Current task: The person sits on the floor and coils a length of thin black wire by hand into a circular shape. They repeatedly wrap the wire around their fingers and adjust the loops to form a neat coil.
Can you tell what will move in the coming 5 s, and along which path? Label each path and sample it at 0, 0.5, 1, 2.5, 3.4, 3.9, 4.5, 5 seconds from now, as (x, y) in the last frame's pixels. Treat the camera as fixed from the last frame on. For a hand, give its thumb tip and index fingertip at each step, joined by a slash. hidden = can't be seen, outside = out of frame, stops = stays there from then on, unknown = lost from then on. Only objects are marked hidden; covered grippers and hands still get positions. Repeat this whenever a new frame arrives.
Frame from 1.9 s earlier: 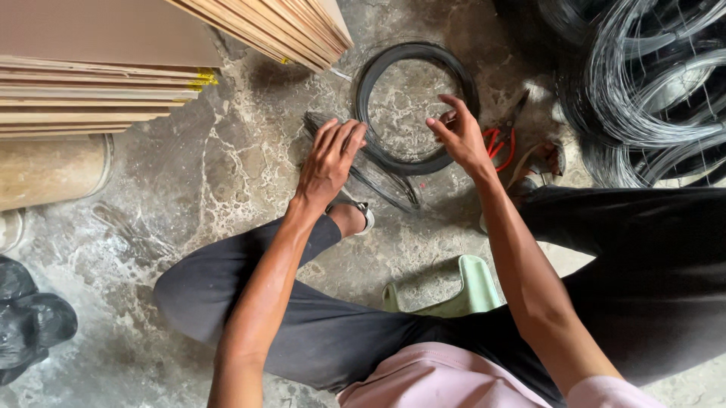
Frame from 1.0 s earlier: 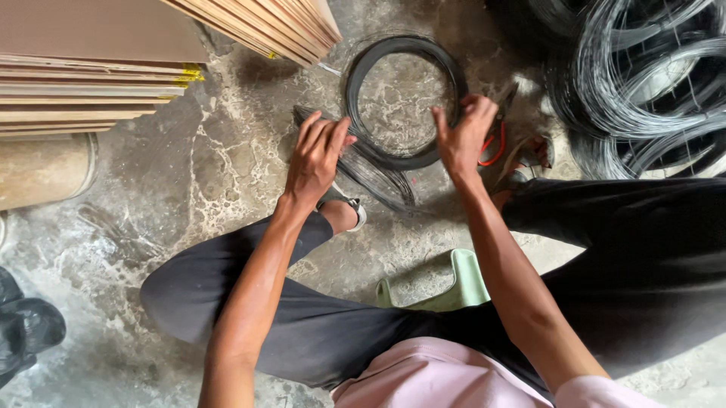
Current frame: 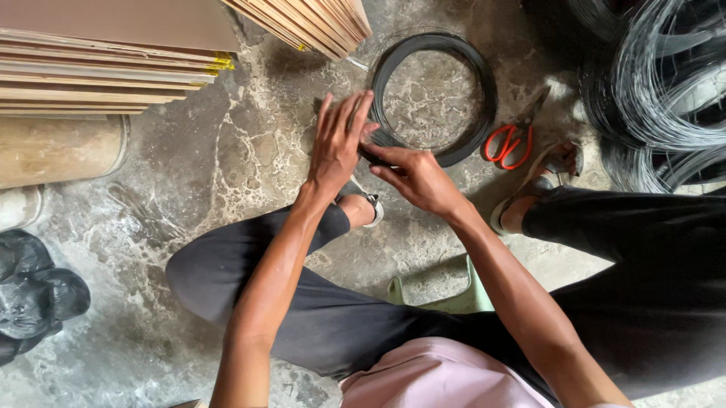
loose coil of thin black wire: (370, 153) (377, 157) (384, 181) (374, 156) (376, 147) (389, 150) (380, 156) (387, 157)
left hand: (376, 125)/(370, 91) (369, 134)/(368, 109) (334, 132)/(340, 108) (381, 129)/(360, 131) (381, 128)/(369, 110) (373, 121)/(377, 90) (383, 132)/(372, 113) (386, 132)/(377, 113)
right hand: (370, 172)/(362, 149) (486, 130)/(495, 130) (429, 155)/(434, 185) (458, 107)/(491, 84) (421, 164)/(416, 160) (391, 161)/(378, 139) (412, 149)/(420, 169) (457, 101)/(471, 82)

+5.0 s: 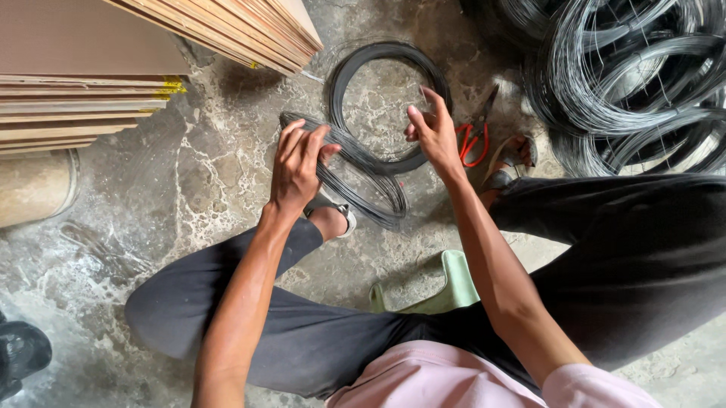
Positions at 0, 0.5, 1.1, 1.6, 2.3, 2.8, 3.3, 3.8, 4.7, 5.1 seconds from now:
loose coil of thin black wire: (345, 170) (332, 162) (340, 171) (335, 162) (329, 164) (339, 166) (329, 167) stops
left hand: (341, 146)/(329, 128) (337, 141)/(327, 108) (343, 150)/(323, 151) (337, 144)/(322, 117) (343, 149)/(319, 150) (344, 148)/(321, 151) (334, 141)/(316, 104) (316, 143)/(335, 124) (326, 143)/(324, 117) (334, 147)/(327, 119)
right hand: (409, 108)/(421, 89) (350, 177)/(343, 174) (412, 130)/(447, 106) (366, 139)/(354, 129) (426, 104)/(438, 102) (407, 121)/(428, 101) (365, 174)/(352, 166) (364, 196)/(356, 199) (414, 145)/(404, 133) (427, 111)/(419, 98)

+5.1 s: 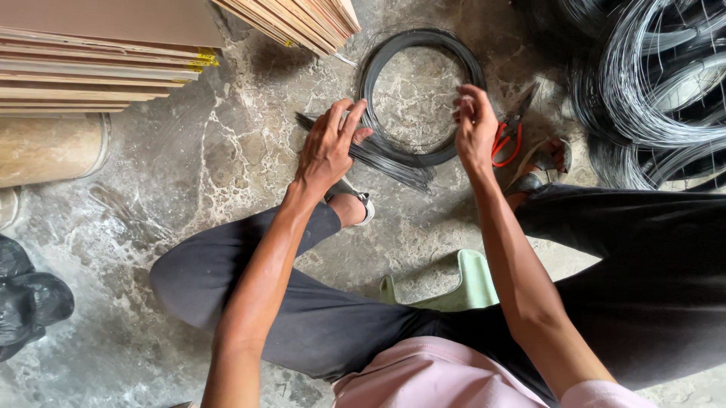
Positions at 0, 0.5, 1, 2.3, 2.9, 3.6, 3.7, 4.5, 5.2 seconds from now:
left hand: (370, 132)/(366, 101) (378, 142)/(368, 100) (365, 127)/(351, 127) (380, 145)/(369, 97) (358, 132)/(361, 136) (374, 142)/(367, 127) (376, 140)/(371, 117) (383, 142)/(366, 124) (373, 134)/(359, 110)
right hand: (467, 102)/(461, 87) (442, 112)/(435, 102) (429, 118)/(425, 115) (407, 158)/(395, 147) (450, 101)/(503, 81) (442, 121)/(435, 116) (434, 125)/(426, 121) (457, 96)/(473, 82) (409, 157)/(404, 160)

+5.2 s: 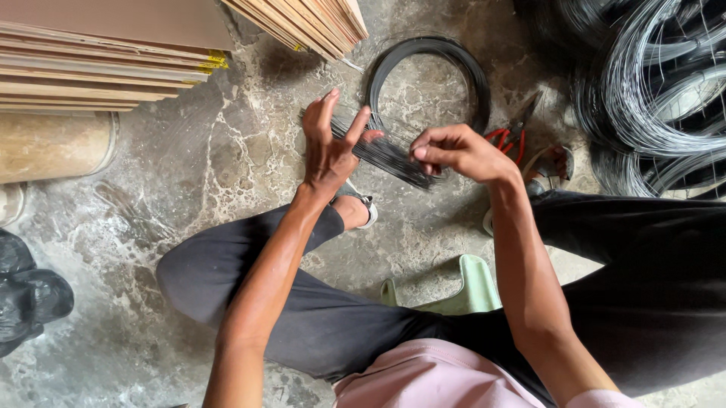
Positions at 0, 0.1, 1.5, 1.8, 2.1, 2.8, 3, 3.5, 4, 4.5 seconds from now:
loose coil of thin black wire: (371, 147) (370, 148) (354, 164) (354, 173) (360, 162) (369, 159) (368, 159) (377, 160) stops
left hand: (380, 133)/(368, 108) (380, 131)/(364, 111) (361, 143)/(359, 114) (361, 153)/(352, 141) (370, 156)/(352, 135) (375, 149)/(360, 112) (381, 142)/(368, 108) (385, 147)/(362, 148) (384, 148)/(372, 115) (382, 145)/(356, 142)
right hand: (415, 156)/(411, 159) (410, 171)/(408, 175) (386, 184)/(381, 183) (453, 112)/(471, 99) (426, 121)/(443, 107) (415, 142)/(405, 135) (396, 177)/(380, 166) (446, 115)/(488, 94) (438, 103)/(432, 100) (411, 142)/(407, 143)

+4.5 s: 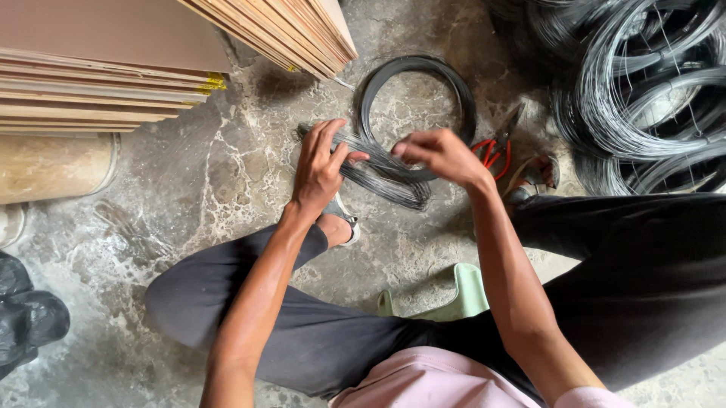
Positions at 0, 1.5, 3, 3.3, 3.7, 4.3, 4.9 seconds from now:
left hand: (368, 155)/(344, 153) (360, 159)/(339, 159) (346, 148)/(353, 126) (365, 160)/(356, 147) (367, 162)/(357, 149) (345, 149)/(354, 134) (356, 153)/(346, 138)
right hand: (395, 151)/(392, 153) (404, 156)/(403, 147) (371, 200)/(362, 177) (401, 136)/(403, 132) (424, 147)/(462, 125) (382, 178)/(367, 154) (369, 190)/(373, 186)

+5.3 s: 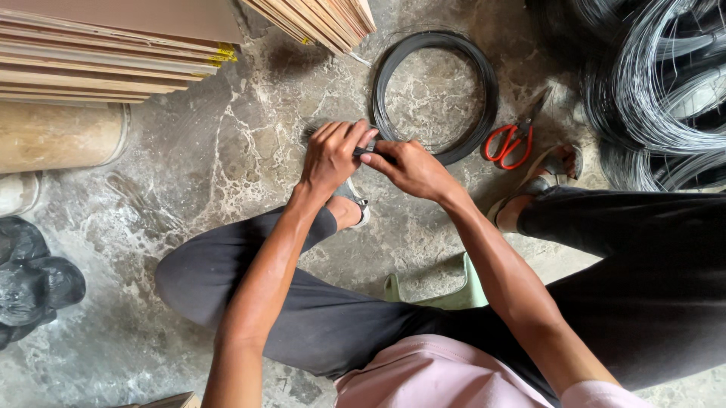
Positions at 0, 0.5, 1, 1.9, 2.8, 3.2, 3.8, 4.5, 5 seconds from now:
loose coil of thin black wire: (365, 148) (369, 156) (373, 171) (358, 157) (370, 159) (368, 159) (371, 157) (368, 146) (375, 169)
left hand: (376, 135)/(366, 128) (368, 150)/(348, 123) (365, 148)/(356, 120) (346, 140)/(342, 116) (371, 143)/(359, 123) (373, 140)/(360, 122) (373, 141)/(360, 123) (378, 135)/(355, 135) (357, 139)/(339, 148)
right hand: (363, 157)/(378, 170) (482, 106)/(496, 104) (405, 172)/(402, 188) (464, 124)/(465, 138) (477, 126)/(474, 131) (465, 126)/(460, 117) (490, 105)/(480, 99) (430, 143)/(426, 146) (458, 136)/(461, 155)

